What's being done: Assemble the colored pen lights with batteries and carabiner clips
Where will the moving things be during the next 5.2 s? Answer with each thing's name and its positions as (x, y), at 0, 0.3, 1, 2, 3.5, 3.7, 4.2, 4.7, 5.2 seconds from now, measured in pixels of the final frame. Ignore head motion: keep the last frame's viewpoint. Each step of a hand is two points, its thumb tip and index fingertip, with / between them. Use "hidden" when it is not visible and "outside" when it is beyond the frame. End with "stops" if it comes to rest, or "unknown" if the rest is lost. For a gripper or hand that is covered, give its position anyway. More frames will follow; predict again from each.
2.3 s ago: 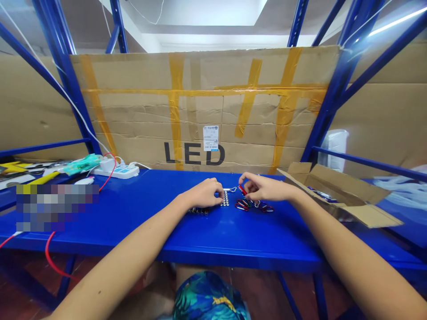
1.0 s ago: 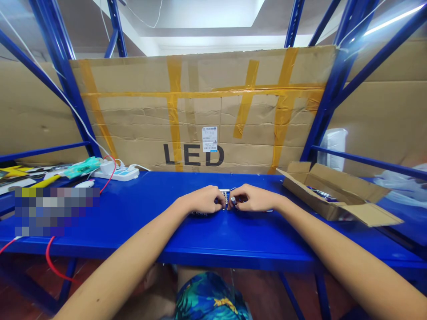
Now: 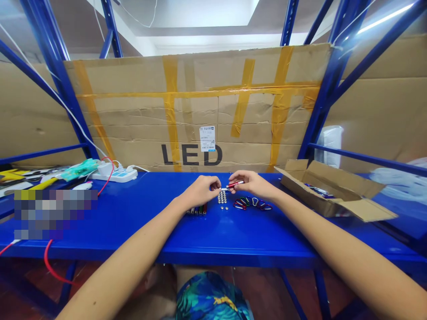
red pen light: (236, 184) (231, 184) (230, 181) (228, 185) (228, 188) (229, 186) (229, 186) (228, 190) (230, 186)
silver button battery: (222, 208) (222, 208) (222, 208) (222, 208) (224, 189) (224, 188) hidden hidden hidden
silver button battery: (227, 208) (227, 208) (227, 208) (227, 208) (227, 208) (227, 208) (226, 208) (224, 189) hidden
left hand: (219, 190)/(221, 190) (220, 184)/(221, 184) (221, 185)/(223, 186) (224, 186)/(227, 187) (223, 189)/(227, 189) (222, 190)/(227, 189) (225, 209)/(228, 213) (223, 189)/(224, 188) (214, 186)/(217, 185)
right hand: (233, 189)/(231, 182) (229, 187)/(226, 183) (227, 183)/(225, 182) (225, 189)/(225, 192) (226, 192)/(225, 194) (228, 190)/(225, 192) (231, 189)/(226, 190) (228, 194)/(226, 195) (228, 190)/(224, 190)

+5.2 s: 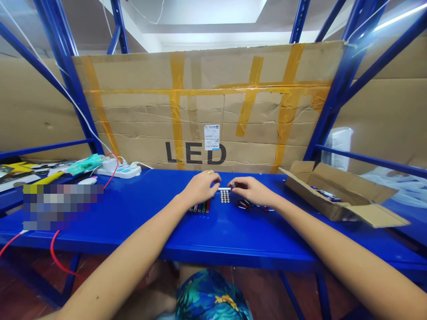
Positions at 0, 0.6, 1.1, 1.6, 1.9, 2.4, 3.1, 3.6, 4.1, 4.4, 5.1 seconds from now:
red pen light: (234, 186) (231, 189) (228, 185) (230, 185) (230, 188) (231, 188) (233, 189) (229, 191) (231, 190) (231, 180) (205, 174)
small pen light end cap: hidden (216, 191) (224, 184) (224, 185) (225, 188) (225, 188) (227, 189) (226, 191) (228, 191) hidden hidden
left hand: (218, 185)/(221, 184) (214, 190)/(215, 193) (224, 185)/(225, 186) (226, 186)/(225, 188) (226, 188)/(226, 190) (225, 188)/(225, 190) (227, 189)/(227, 191) (227, 192)/(227, 193) (230, 193)/(230, 194) (224, 182)/(222, 183) (207, 163)/(206, 161)
right hand: (232, 189)/(227, 189) (230, 193)/(227, 193) (232, 186)/(225, 186) (232, 186)/(231, 189) (230, 190)/(230, 192) (231, 189)/(230, 193) (232, 190)/(235, 191) (231, 191)/(232, 197) (230, 193)/(235, 199) (240, 171)/(231, 177) (240, 211)/(240, 212)

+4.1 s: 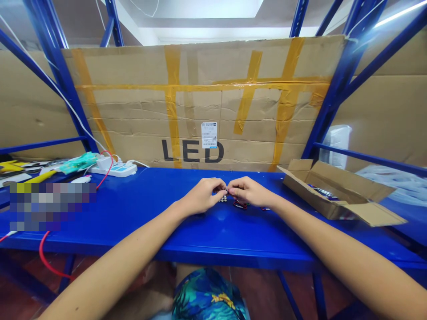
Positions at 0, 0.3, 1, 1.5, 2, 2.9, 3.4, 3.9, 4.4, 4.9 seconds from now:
red pen light: (228, 189) (228, 179) (201, 172) (204, 178) (216, 187) (219, 187) (219, 184) (223, 182) (225, 181) (229, 180)
red carabiner clip: hidden (238, 204) (238, 203) (236, 205) (228, 188) (226, 186) (227, 183) (233, 183) (236, 184) (239, 184)
left hand: (226, 192)/(227, 193) (220, 181)/(219, 182) (203, 162)/(203, 160) (213, 167)/(213, 169) (224, 188)/(226, 189) (221, 191)/(223, 188) (219, 187)/(219, 185) (219, 184)/(220, 183) (201, 157)/(209, 161) (193, 154)/(210, 164)
right hand: (226, 192)/(232, 198) (237, 169)/(228, 175) (238, 210)/(237, 212) (238, 208)/(239, 213) (229, 188)/(230, 190) (227, 188)/(229, 192) (229, 184)/(228, 187) (226, 187)/(222, 186) (230, 185)/(227, 186) (233, 184)/(234, 186)

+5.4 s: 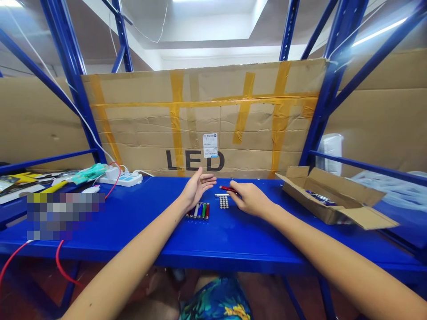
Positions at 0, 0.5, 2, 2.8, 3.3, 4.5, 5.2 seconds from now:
left hand: (202, 166)/(215, 175) (202, 167)/(216, 174) (200, 165)/(214, 173) (203, 166)/(217, 175) (202, 166)/(217, 175) (202, 165)/(216, 177) (227, 184)/(229, 182)
right hand: (230, 192)/(233, 194) (232, 187)/(234, 192) (232, 187)/(234, 189) (232, 190)/(233, 191) (233, 188)/(232, 188) (233, 188)/(231, 187) (232, 183)/(228, 183)

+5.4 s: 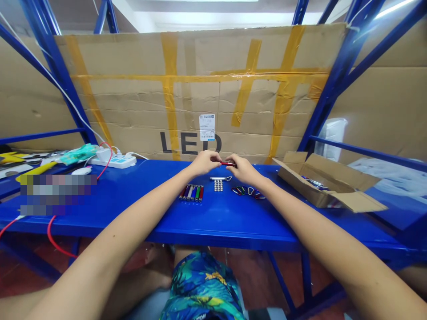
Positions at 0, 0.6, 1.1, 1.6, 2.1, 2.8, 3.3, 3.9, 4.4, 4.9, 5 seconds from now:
red pen light: (226, 163) (219, 173) (219, 176) stops
red pen light: (202, 193) (202, 193) (202, 193) (202, 193) (202, 193) (202, 193) (202, 193) (212, 197) (235, 192) (238, 181) (237, 178)
red carabiner clip: (234, 165) (229, 174) (229, 177) stops
left hand: (221, 165)/(222, 164) (214, 173)/(216, 173) (214, 175)/(215, 176) (217, 178)/(218, 178) (216, 178)/(217, 178) (214, 173)/(215, 174) (202, 184)/(204, 185) (208, 182)/(207, 183) (216, 187)/(216, 188) (212, 188)/(216, 188) (211, 187)/(215, 187)
right hand: (228, 166)/(226, 163) (227, 174)/(226, 174) (230, 176)/(226, 178) (234, 177)/(228, 176) (233, 178)/(228, 178) (235, 171)/(231, 174) (208, 197)/(201, 195) (209, 205)/(211, 204) (243, 199)/(242, 198) (241, 187)/(236, 183) (239, 184)/(230, 178)

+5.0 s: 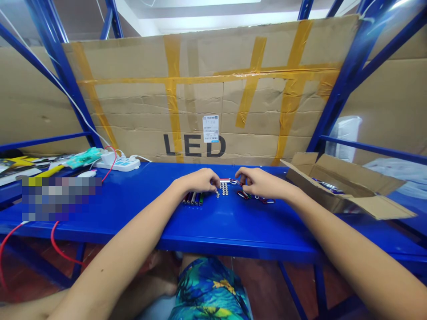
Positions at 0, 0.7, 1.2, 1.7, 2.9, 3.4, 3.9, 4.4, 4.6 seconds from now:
red pen light: (243, 180) (236, 180) (235, 179) (236, 179) (235, 179) (234, 177) (234, 179) (235, 181) (232, 178)
silver button battery: (217, 191) (222, 179) (230, 179) hidden hidden hidden hidden hidden hidden
silver button battery: hidden (220, 194) (220, 194) (219, 193) (227, 179) (231, 177) hidden hidden hidden
silver button battery: (218, 196) (218, 196) (218, 196) (218, 196) (218, 196) (218, 196) (216, 195) (229, 183) (228, 178)
left hand: (215, 190)/(220, 190) (221, 181)/(222, 180) (228, 179)/(233, 180) (217, 190)/(221, 193) (226, 180)/(226, 180) (229, 178)/(232, 178) (213, 196)/(216, 198) (229, 182)/(229, 182) (226, 177)/(227, 177)
right hand: (245, 187)/(236, 181) (239, 185)/(234, 185) (235, 183)/(231, 183) (238, 181)/(233, 181) (239, 182)/(233, 181) (235, 180)/(231, 179) (236, 182)/(231, 182) (233, 186)/(231, 186) (232, 184)/(229, 182)

